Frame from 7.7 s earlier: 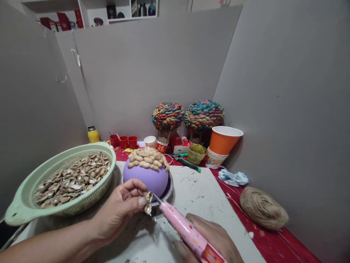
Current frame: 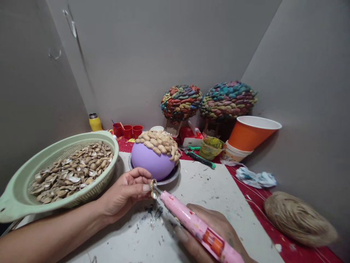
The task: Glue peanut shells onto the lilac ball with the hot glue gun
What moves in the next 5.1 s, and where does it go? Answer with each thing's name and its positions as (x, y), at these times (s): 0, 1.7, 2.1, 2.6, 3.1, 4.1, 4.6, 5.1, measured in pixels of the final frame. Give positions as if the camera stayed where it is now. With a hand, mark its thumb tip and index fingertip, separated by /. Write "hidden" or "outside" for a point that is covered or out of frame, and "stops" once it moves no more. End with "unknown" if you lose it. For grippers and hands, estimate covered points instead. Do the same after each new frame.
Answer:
pink hot glue gun: (194, 226) hidden (191, 230) (191, 229) (193, 228) (167, 226) (169, 212) (169, 212)
open peanut shell half: (154, 189) (151, 183) (151, 182) (150, 180) (149, 179) (101, 157) (75, 147) (104, 138)
left hand: (153, 188)/(151, 178) (151, 182)/(147, 173) (149, 181)/(145, 173) (149, 179)/(144, 171) (147, 177)/(144, 170) (95, 158)/(95, 142) (67, 146)/(69, 134) (101, 142)/(101, 137)

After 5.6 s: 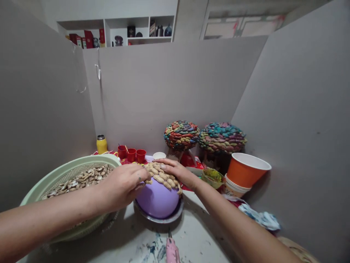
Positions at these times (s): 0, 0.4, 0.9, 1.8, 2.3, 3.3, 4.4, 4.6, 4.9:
lilac ball with peanut shells: (157, 191) (158, 191) (158, 192) (160, 192) (158, 193) (160, 197) stops
left hand: (142, 182)/(148, 183) (150, 182)/(154, 186) (153, 185)/(158, 188) (153, 192)/(160, 191) (136, 182)/(143, 172) (146, 179)/(147, 168) (145, 179)/(147, 170) (146, 180)/(146, 169) (151, 183)/(147, 167)
right hand: (160, 167)/(153, 163) (159, 167)/(153, 163) (160, 167)/(153, 163) (161, 167)/(153, 163) (163, 169)/(157, 164) (158, 189)/(154, 188) (168, 192)/(166, 172) (166, 190)/(170, 165) (162, 190)/(164, 167)

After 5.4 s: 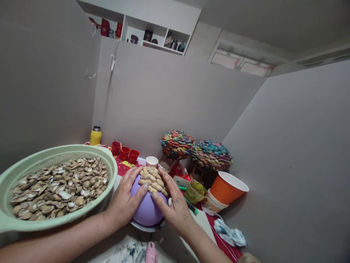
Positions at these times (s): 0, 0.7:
left hand: (145, 184)/(143, 168) (139, 179)/(142, 168)

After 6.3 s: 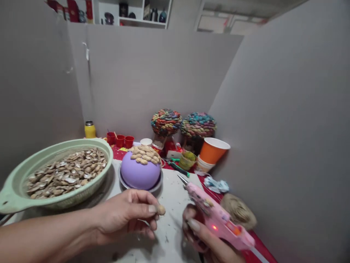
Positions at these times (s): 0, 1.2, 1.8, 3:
pink hot glue gun: (216, 216) (201, 219) (200, 219) (206, 222)
tan peanut shell: (161, 210) (177, 228) (178, 229) (169, 203)
left hand: (160, 211)/(160, 212) (178, 230)/(173, 231) (179, 230)/(176, 233) (170, 203)/(168, 208)
right hand: (192, 219)/(185, 219) (182, 230)/(178, 239) (180, 227)/(179, 235) (181, 218)/(188, 232)

